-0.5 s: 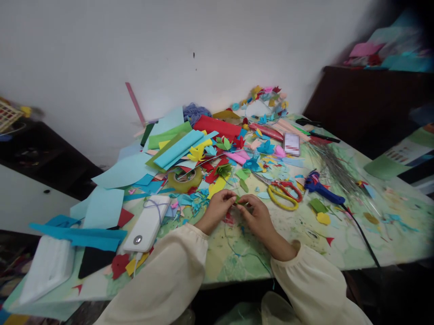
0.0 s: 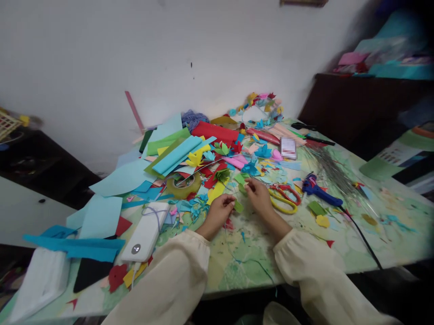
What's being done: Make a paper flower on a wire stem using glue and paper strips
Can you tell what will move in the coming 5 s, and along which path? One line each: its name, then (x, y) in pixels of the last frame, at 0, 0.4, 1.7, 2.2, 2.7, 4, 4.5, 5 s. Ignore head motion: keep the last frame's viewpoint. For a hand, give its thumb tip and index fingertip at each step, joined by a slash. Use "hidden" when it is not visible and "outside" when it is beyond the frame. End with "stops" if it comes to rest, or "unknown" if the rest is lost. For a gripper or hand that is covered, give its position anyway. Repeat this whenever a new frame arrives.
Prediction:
small blue paper scrap: hidden hidden hidden (209, 183) (229, 183) (225, 194) (220, 198) (220, 198)
light blue paper strip: (177, 154) (177, 154) (177, 154) (177, 154) (177, 154) (177, 154) (184, 151) (187, 147)
right hand: (246, 189)/(243, 185) (248, 186)/(245, 184) (206, 189)/(206, 188) (207, 185)/(209, 187) (227, 184)/(230, 187) (227, 189)/(228, 197) (223, 191)/(224, 199) (223, 192)/(224, 199)

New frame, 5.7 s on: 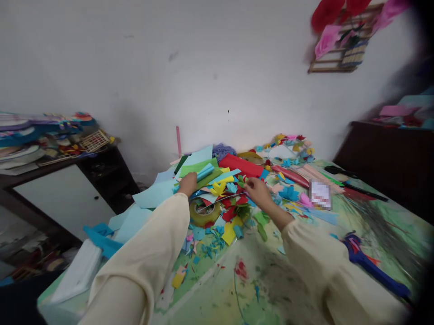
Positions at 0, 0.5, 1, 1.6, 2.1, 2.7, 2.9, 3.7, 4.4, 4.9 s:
light blue paper strip: (222, 177) (223, 174) (223, 171) (255, 221) outside (285, 280) (281, 278) (238, 251) (245, 231) (236, 227)
light blue paper strip: (203, 172) (205, 177) (203, 176) (197, 185) stops
left hand: (196, 182)/(196, 178) (198, 185)/(198, 184) (195, 187)/(198, 185) (260, 210)/(264, 211) outside (252, 280)/(248, 288) (249, 275)/(243, 282) (237, 276)/(233, 264) (232, 226)/(230, 231) (247, 241)/(243, 239)

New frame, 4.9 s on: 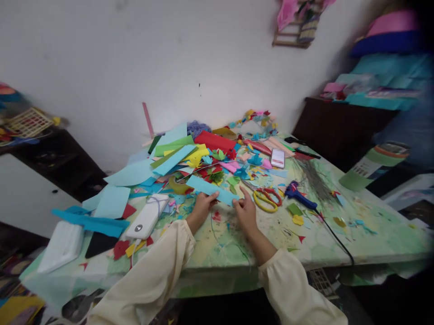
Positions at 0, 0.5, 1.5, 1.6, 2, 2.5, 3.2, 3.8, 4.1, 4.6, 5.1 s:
light blue paper strip: (213, 190) (207, 190) (212, 188) (210, 186) (216, 188) (219, 186) (222, 185) (224, 185) (224, 185) (226, 184) (227, 186)
left hand: (220, 193)/(217, 194) (222, 196)/(221, 195) (225, 197)/(226, 197) (225, 196)/(225, 197) (226, 198)/(226, 197) (229, 203)/(231, 203) (230, 202)/(232, 202) (231, 203)/(230, 203) (232, 204)/(230, 203) (230, 202)/(228, 200) (229, 201)/(228, 198)
right hand: (235, 200)/(239, 188) (229, 211)/(222, 196) (227, 201)/(228, 202) (229, 204)/(228, 202) (233, 205)/(228, 196) (228, 201)/(230, 205) (230, 201)/(232, 206) (230, 200)/(232, 208) (231, 201)/(232, 208) (231, 202)/(232, 210) (230, 203)/(234, 212)

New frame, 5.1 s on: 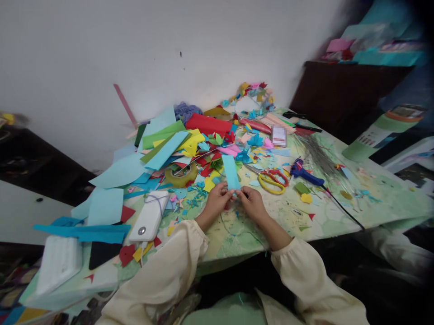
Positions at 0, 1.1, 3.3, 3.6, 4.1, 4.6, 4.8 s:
light blue paper strip: (231, 173) (233, 172) (222, 183) (225, 182) (227, 175) stops
left hand: (236, 190)/(234, 187) (238, 193)/(235, 198) (230, 191)/(233, 197) (230, 188)/(230, 192) (235, 185)/(229, 190) (236, 187)/(232, 184) (234, 185)/(232, 191)

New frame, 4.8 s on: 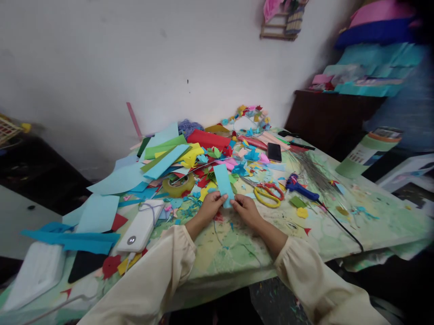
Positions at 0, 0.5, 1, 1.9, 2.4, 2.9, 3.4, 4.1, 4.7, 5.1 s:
light blue paper strip: (224, 185) (225, 186) (229, 179) (231, 178) (225, 184) (225, 186) (220, 188) (221, 185) (222, 186) (226, 188)
left hand: (229, 194)/(227, 201) (229, 196)/(221, 205) (231, 199)/(229, 205) (230, 197)/(226, 206) (228, 194)/(223, 202) (229, 196)/(225, 202) (225, 199)/(220, 206) (220, 194)/(219, 203) (218, 192)/(218, 186) (227, 202)/(222, 186)
right hand: (231, 200)/(237, 209) (230, 200)/(236, 209) (232, 197)/(237, 206) (232, 196)/(238, 206) (229, 200)/(236, 208) (227, 199)/(233, 208) (270, 291)/(269, 299) (224, 205)/(220, 189) (227, 197)/(229, 201) (229, 196)/(232, 201)

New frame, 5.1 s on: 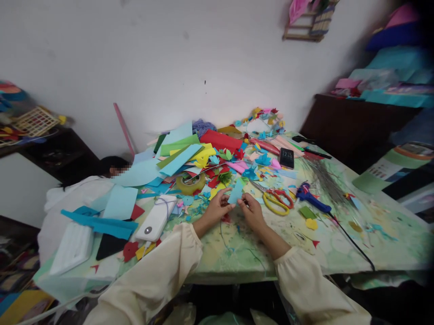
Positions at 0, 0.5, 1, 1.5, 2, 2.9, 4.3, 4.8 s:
light blue paper strip: (236, 192) (236, 193) (228, 187) (227, 195) (225, 194) (226, 207) (220, 211) (221, 209)
red and yellow scissors: (275, 200) (275, 200) (275, 200) (269, 196) (291, 209) (259, 232) hidden (262, 227)
left hand: (236, 205)/(233, 190) (236, 204)/(231, 208) (229, 193)/(228, 193) (231, 184)/(226, 172) (232, 190)/(227, 179) (235, 198)/(236, 191) (233, 206)/(233, 215) (234, 206)/(233, 212)
right hand: (239, 200)/(241, 205) (239, 200)/(242, 205) (261, 192)/(261, 191) (270, 199)/(275, 195) (289, 213)/(289, 197) (256, 229)/(251, 233) unknown

